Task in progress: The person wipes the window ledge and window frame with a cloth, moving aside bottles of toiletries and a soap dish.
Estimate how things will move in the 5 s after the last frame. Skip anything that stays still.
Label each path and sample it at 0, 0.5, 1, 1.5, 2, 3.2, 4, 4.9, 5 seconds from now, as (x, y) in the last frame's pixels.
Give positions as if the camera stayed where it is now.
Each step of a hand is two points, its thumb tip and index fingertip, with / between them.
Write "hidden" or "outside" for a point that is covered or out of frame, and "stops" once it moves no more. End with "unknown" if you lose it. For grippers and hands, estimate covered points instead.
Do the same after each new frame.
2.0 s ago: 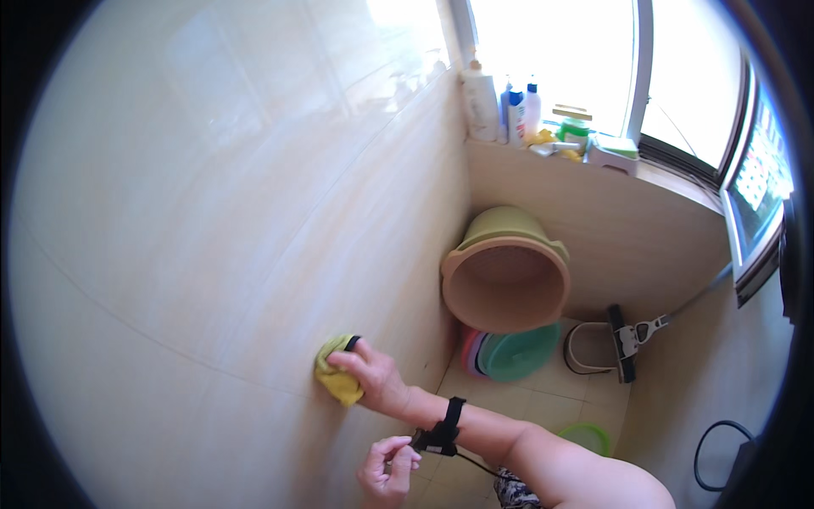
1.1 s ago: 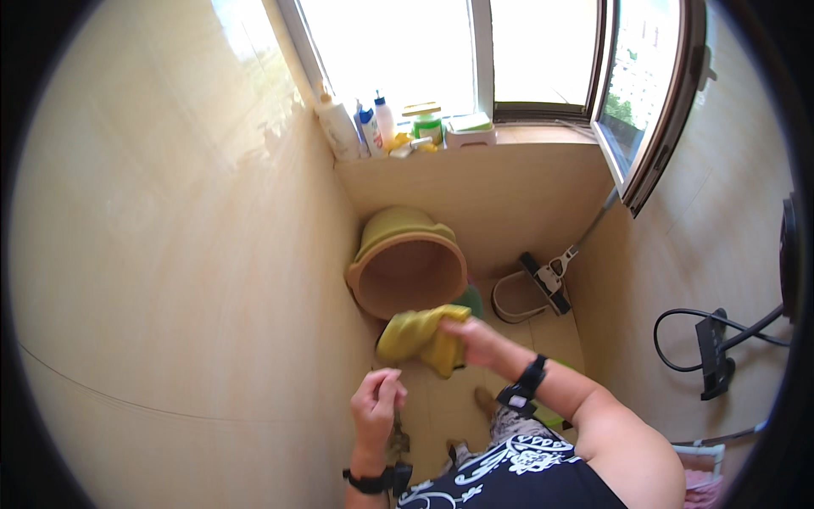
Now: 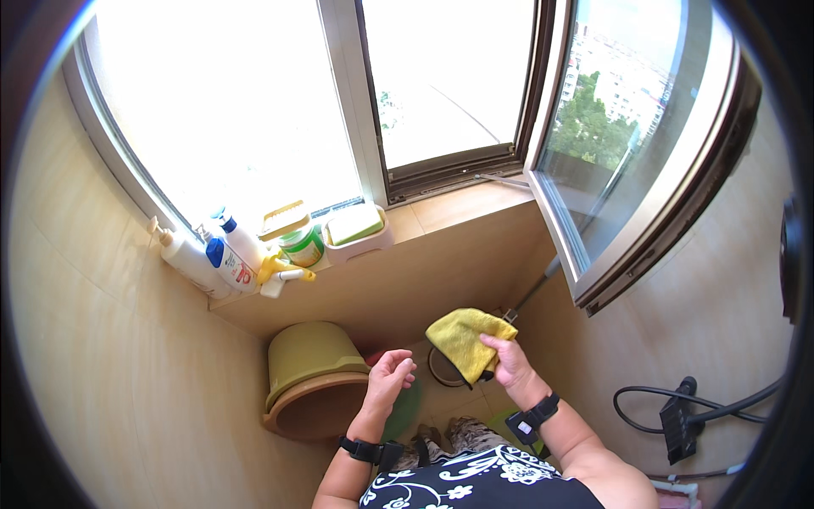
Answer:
yellow cloth with black trim: (468, 341) (456, 220) (512, 203) (474, 205) (472, 206) (483, 197) (430, 218) (417, 218) (416, 217)
left hand: (411, 356)/(411, 350) (426, 286)/(427, 281) (430, 283)/(430, 280) (434, 271)/(434, 268) (428, 219)/(424, 218) (445, 230)/(437, 238) (434, 264)/(424, 270) (360, 241)/(369, 252) (358, 246)/(366, 254)
right hand: (482, 331)/(477, 318) (450, 234)/(437, 218) (493, 205)/(492, 190) (462, 217)/(453, 202) (461, 220)/(454, 205) (474, 205)/(466, 192) (432, 237)/(410, 226) (411, 236)/(394, 219) (413, 230)/(402, 210)

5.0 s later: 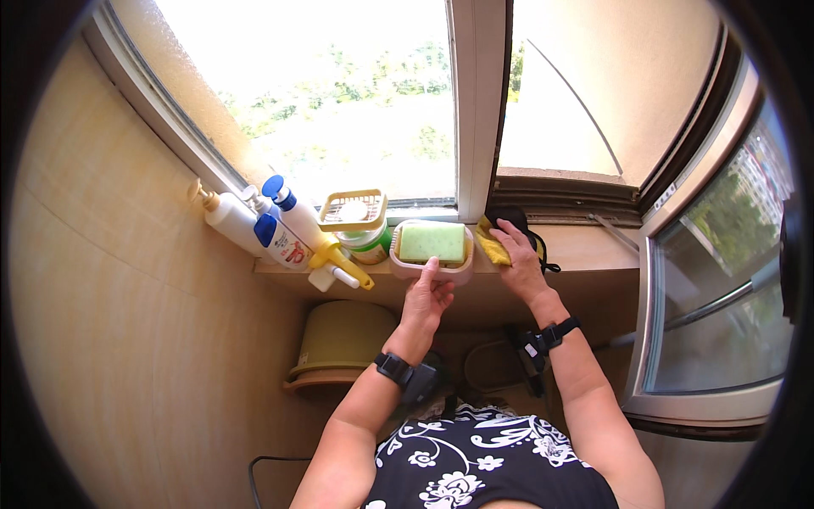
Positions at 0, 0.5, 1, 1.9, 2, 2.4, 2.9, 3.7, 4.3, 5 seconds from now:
yellow cloth with black trim: (507, 239) (503, 242) (436, 246) (538, 245) (516, 240) (455, 252) (598, 249) (611, 249) (560, 313) (569, 383)
pink soap dish with green soap: (431, 248) (425, 306) (415, 319) (421, 316) (415, 317) (429, 310) (449, 265) (456, 243) stops
left hand: (433, 255)/(439, 262) (418, 325)/(423, 322) (405, 336)/(414, 331) (404, 332)/(414, 322) (400, 332)/(410, 322) (405, 325)/(417, 314) (436, 279)/(435, 277) (484, 292)/(480, 287) (537, 286)/(540, 285) (563, 330)/(562, 331)
right hand: (499, 252)/(494, 226) (490, 257)/(482, 230) (423, 259)/(407, 237) (525, 252)/(518, 234) (500, 246)/(492, 227) (445, 276)/(428, 260) (578, 255)/(581, 237) (573, 253)/(576, 234) (595, 300)/(575, 289) (590, 382)/(584, 367)

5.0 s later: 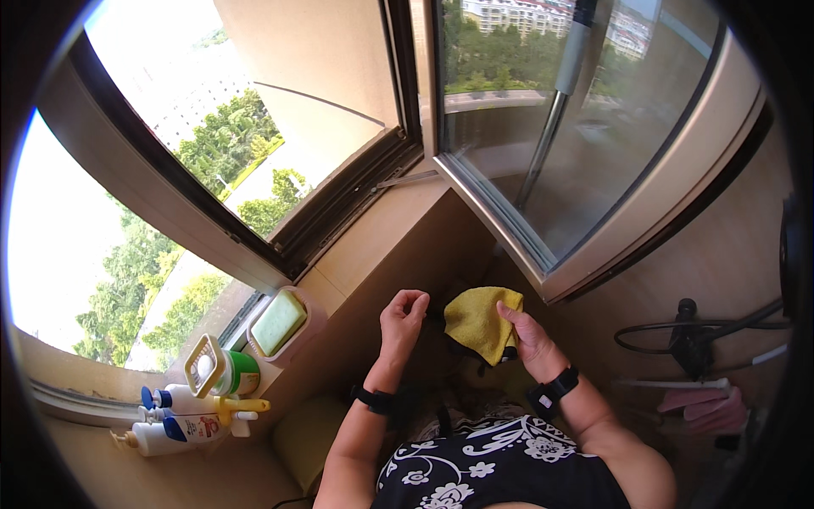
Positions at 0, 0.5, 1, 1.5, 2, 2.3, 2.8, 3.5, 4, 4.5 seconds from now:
yellow cloth with black trim: (481, 321) (569, 316) (512, 334) (465, 186) (427, 175) (437, 168) (428, 176) (376, 238) (363, 251) (414, 273)
hinged window sash with handle: (572, 102) (579, 82) (490, 46) (288, 88) (265, 73) (279, 72) (271, 82) stops
left hand: (431, 292)/(433, 292) (541, 283)/(541, 256) (515, 316)/(433, 278) (329, 282)/(278, 276) (335, 272)/(301, 243) (309, 266)/(270, 246) (362, 253)/(344, 230) (324, 256)/(318, 242) (319, 255)/(313, 243) (384, 248)/(386, 241)
right hand: (496, 303)/(482, 296) (576, 309)/(568, 274) (511, 314)/(500, 303) (475, 158)/(468, 153) (427, 191)/(422, 165) (419, 190)/(413, 168) (428, 181)/(424, 163) (393, 239)/(377, 227) (359, 281)/(345, 270) (420, 230)/(405, 235)

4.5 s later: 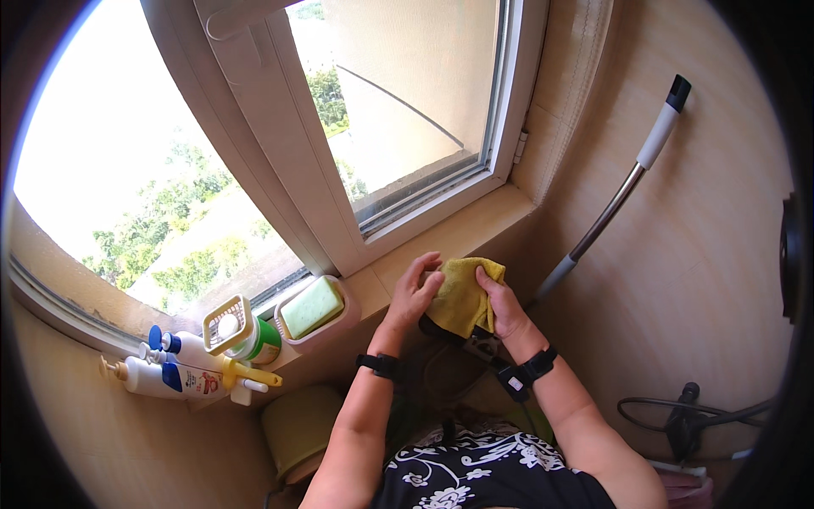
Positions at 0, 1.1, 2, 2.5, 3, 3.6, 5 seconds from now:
yellow cloth with black trim: (462, 296) (490, 179) (378, 236) (415, 214) (454, 205) (514, 256) (547, 295)
left hand: (440, 265)/(442, 259) (445, 270)/(425, 243) (452, 272)/(436, 246) (448, 269)/(434, 244) (446, 266)/(430, 241) (496, 280)/(498, 255) (524, 276)/(539, 294)
right hand: (479, 258)/(463, 258) (490, 181)/(491, 163) (392, 234)/(381, 226) (420, 214)/(411, 205) (450, 191)/(444, 186) (544, 233)/(522, 229) (572, 264)/(557, 249)

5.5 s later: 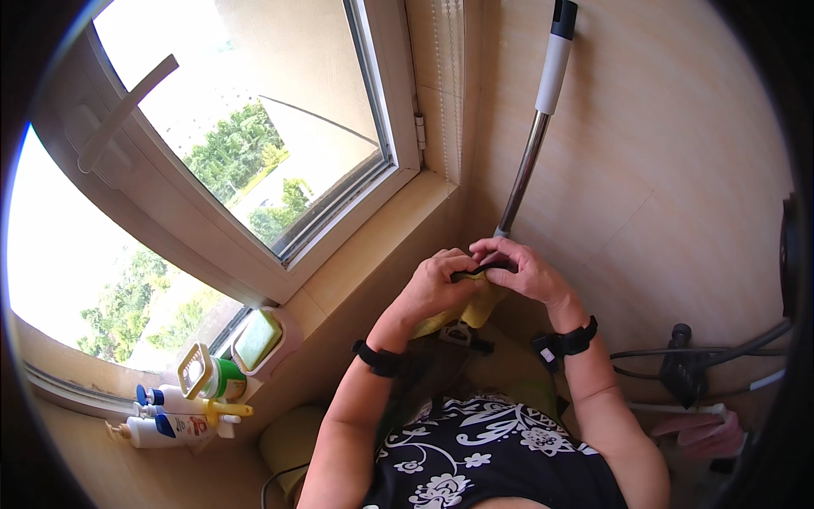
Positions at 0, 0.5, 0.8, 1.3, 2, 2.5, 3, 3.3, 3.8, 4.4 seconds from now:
yellow cloth with black trim: (471, 295) (475, 303) (450, 318) (455, 309) (457, 300) (449, 294) (445, 243) (412, 159) (224, 63) (205, 46)
hinged window sash with handle: (261, 108) (261, 108) (261, 108) (261, 108) (261, 108) (261, 108) (261, 108) (261, 108) (206, 22) (218, 9)
left hand: (479, 280)/(474, 267) (423, 303)/(425, 297) (414, 292)/(417, 287) (389, 295)/(384, 273) (407, 282)/(416, 286) (440, 275)/(447, 270) (471, 288)/(473, 271) (363, 200)/(349, 167) (187, 111)/(152, 82) (178, 102)/(154, 74)
right hand: (483, 271)/(479, 251) (516, 238)/(510, 246) (494, 279)/(487, 274) (504, 254)/(505, 243) (490, 250)/(483, 262) (465, 258)/(447, 281) (492, 211)/(443, 219) (423, 136)/(408, 129) (212, 125)/(188, 84) (211, 65)/(184, 40)

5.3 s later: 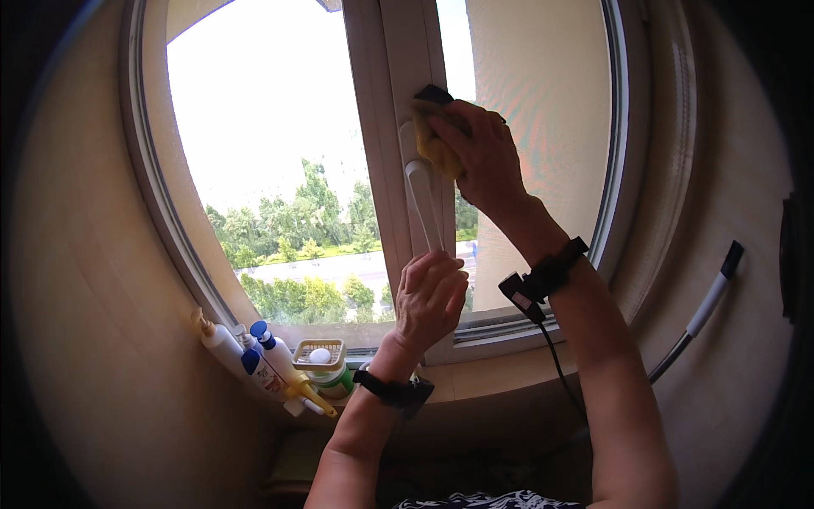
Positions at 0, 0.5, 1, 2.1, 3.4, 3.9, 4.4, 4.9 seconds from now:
yellow cloth with black trim: (440, 131) (452, 193) (459, 179) (491, 318) (442, 332) (419, 308) (442, 309) (470, 338)
hinged window sash with handle: (528, 134) (531, 140) (535, 143) (529, 160) (516, 180) stops
left hand: (463, 278)/(463, 271) (439, 226)/(422, 238) (452, 228)/(430, 234) (438, 229)/(419, 235) (418, 343)/(409, 331) (415, 339)/(408, 329) (426, 347)/(424, 340) (451, 343)/(447, 337)
right hand: (455, 151)/(434, 115) (445, 198)/(441, 173) (450, 184)/(453, 157) (505, 295)/(485, 285) (444, 342)/(433, 333) (422, 327)/(411, 315) (440, 319)/(433, 307) (466, 358)/(464, 355)

